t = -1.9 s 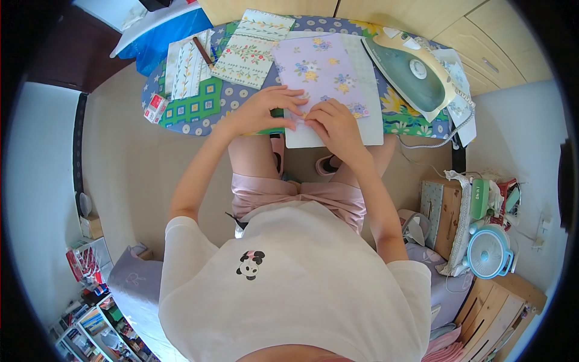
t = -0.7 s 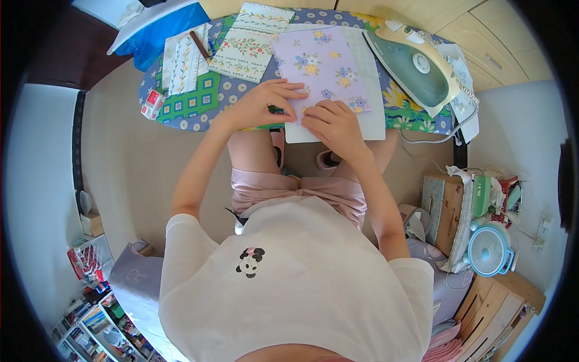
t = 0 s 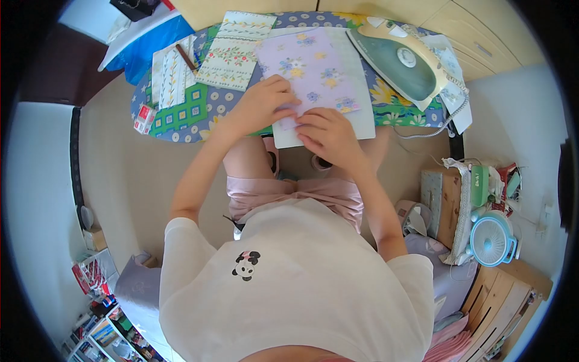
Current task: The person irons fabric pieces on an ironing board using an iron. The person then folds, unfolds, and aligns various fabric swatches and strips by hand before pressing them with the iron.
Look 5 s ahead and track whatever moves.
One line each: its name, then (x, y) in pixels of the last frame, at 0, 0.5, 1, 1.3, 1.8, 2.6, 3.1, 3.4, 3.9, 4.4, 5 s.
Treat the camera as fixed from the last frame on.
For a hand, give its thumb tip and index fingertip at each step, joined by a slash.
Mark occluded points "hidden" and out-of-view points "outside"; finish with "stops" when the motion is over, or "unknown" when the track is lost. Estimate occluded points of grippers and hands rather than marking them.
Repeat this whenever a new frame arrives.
green and cream steam iron: (401, 62) (401, 62) (397, 53) (352, 60) (346, 66) (352, 65) (372, 59) (365, 70) (357, 72) (358, 77) (361, 81)
lilac floral fabric piece: (308, 73) (311, 76) (312, 77) (307, 83) (306, 85) (308, 85) (316, 76) (313, 81) (309, 83) stops
left hand: (293, 114)/(294, 103) (311, 107)/(308, 74) (310, 89)/(308, 56) (298, 71)/(291, 44) (299, 68)/(297, 45) (303, 62)/(298, 38) (305, 62)/(299, 38) (305, 64)/(299, 38) (303, 60)/(300, 37) (306, 54)/(306, 32) (316, 70)/(299, 37)
right hand: (308, 132)/(305, 124) (390, 42)/(400, 33) (388, 25)/(395, 34) (335, 27)/(348, 40) (326, 37)/(345, 57) (332, 38)/(349, 48) (357, 27)/(370, 46) (347, 36)/(361, 49) (338, 42)/(357, 59) (342, 46)/(354, 66) (347, 51)/(363, 70)

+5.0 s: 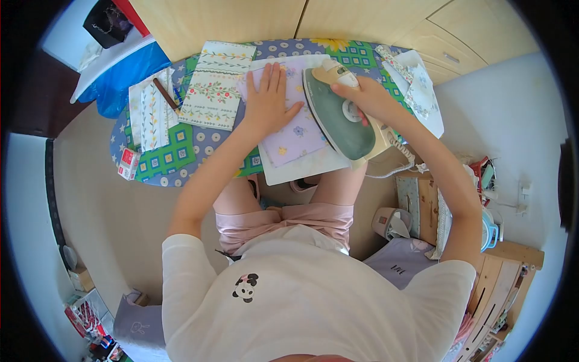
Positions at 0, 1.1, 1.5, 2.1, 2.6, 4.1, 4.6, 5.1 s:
green and cream steam iron: (345, 113) (356, 89) (340, 103) (351, 114) (384, 114) (421, 117) stops
lilac floral fabric piece: (294, 119) (297, 114) (294, 117) (296, 118) (299, 112) (377, 112) (335, 115) (323, 116)
left hand: (298, 103)/(280, 70) (298, 103)/(279, 70) (290, 89)/(284, 66) (286, 92)/(282, 68) (286, 90)/(284, 66) (299, 97)/(297, 88) (305, 145)/(298, 145) (281, 96)/(279, 88)
right hand: (333, 87)/(346, 102) (341, 62)/(354, 75) (327, 75)/(341, 91) (334, 90)/(348, 101) (368, 82)/(373, 98) (406, 90)/(404, 83) (288, 50)/(283, 44) (390, 78)/(404, 63)

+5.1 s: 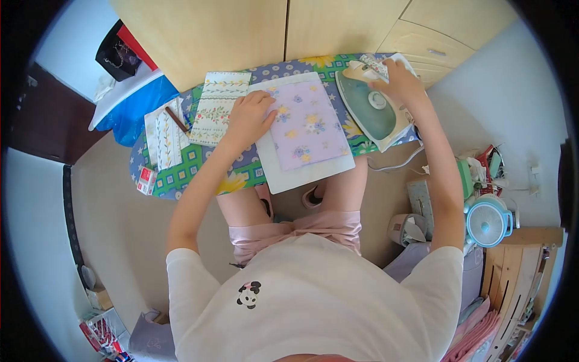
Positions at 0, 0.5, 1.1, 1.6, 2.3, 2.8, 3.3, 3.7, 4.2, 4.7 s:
green and cream steam iron: (373, 105) (351, 76) (301, 70) (298, 74) (302, 73) (308, 73) (308, 74) (307, 74) (304, 75) (306, 66)
left hand: (275, 113)/(272, 106) (287, 128)/(287, 120) (308, 130)/(303, 127) (271, 164)/(278, 150) (274, 195)/(278, 182) (265, 163)/(268, 143) (277, 173)/(278, 151) (280, 177)/(281, 159) (279, 184)/(284, 173) (284, 190)/(283, 171)
right hand: (371, 81)/(382, 65) (367, 71)/(358, 55) (304, 73)/(303, 60) (288, 73)/(299, 62) (284, 72)/(304, 63) (285, 73)/(304, 63) (285, 74)/(304, 64) (285, 74)/(308, 65) (285, 74)/(304, 62) (295, 54)/(312, 50)

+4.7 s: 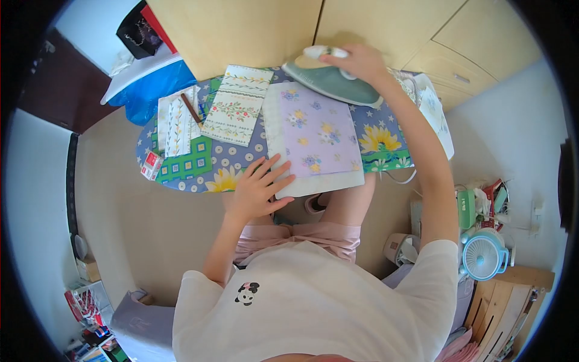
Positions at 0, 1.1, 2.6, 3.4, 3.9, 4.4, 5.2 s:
green and cream steam iron: (335, 78) (328, 140) (322, 142) (318, 142) (319, 142) (321, 140) (324, 134)
white pressing mat: (318, 184) (301, 159) stops
left hand: (290, 197)/(292, 178) (274, 161)/(271, 159) (272, 159)/(270, 158) (273, 163)/(273, 155) (279, 183)/(274, 160) (256, 175)/(259, 158) (247, 177)/(256, 160)
right hand: (322, 60)/(339, 58) (311, 136)/(335, 123) (310, 137)/(333, 121) (309, 136)/(332, 121) (310, 136)/(333, 122) (310, 138)/(334, 120) (312, 126)/(335, 115)

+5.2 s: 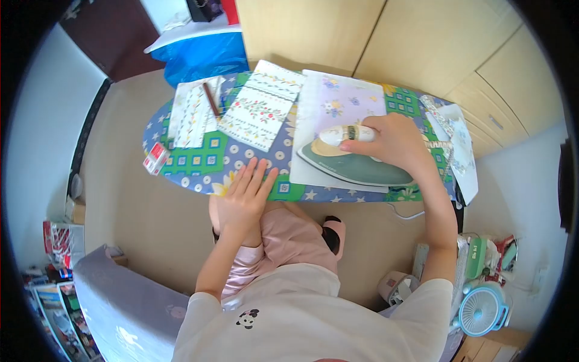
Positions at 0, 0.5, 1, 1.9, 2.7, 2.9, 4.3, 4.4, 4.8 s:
green and cream steam iron: (354, 157) (348, 155) (344, 152) (368, 151) (354, 135) (342, 131) (355, 120) (357, 118) (356, 108)
left hand: (258, 186)/(272, 170) (262, 182)/(273, 168) (265, 182)/(274, 168) (258, 185)/(273, 170) (305, 199)/(300, 178) (314, 191)/(309, 170) (315, 189)/(309, 162) stops
right hand: (343, 146)/(369, 138) (342, 148)/(364, 134) (342, 155)/(367, 140) (365, 148)/(381, 137) (359, 138)/(372, 120) (343, 135)/(358, 118) (353, 113)/(365, 100) (350, 109)/(367, 98) (349, 95)/(366, 90)

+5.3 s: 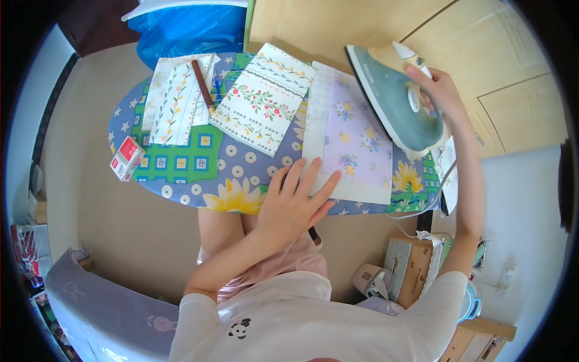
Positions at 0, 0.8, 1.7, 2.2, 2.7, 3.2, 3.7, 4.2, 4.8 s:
green and cream steam iron: (403, 98) (359, 127) (379, 142) (379, 140) (375, 139) (377, 140) (374, 141) (365, 139) (349, 135)
left hand: (328, 203)/(329, 176) (307, 198)/(307, 189) (403, 110)/(389, 113) (402, 126)/(392, 122) (405, 125)/(394, 120) (403, 125)/(392, 118) (400, 125)/(387, 114) (389, 123)/(379, 120) (365, 115)/(355, 107)
right hand: (405, 72)/(410, 83) (366, 82)/(379, 67) (402, 115)/(399, 110) (402, 115)/(399, 110) (403, 110)/(400, 105) (386, 127)/(388, 108) stops

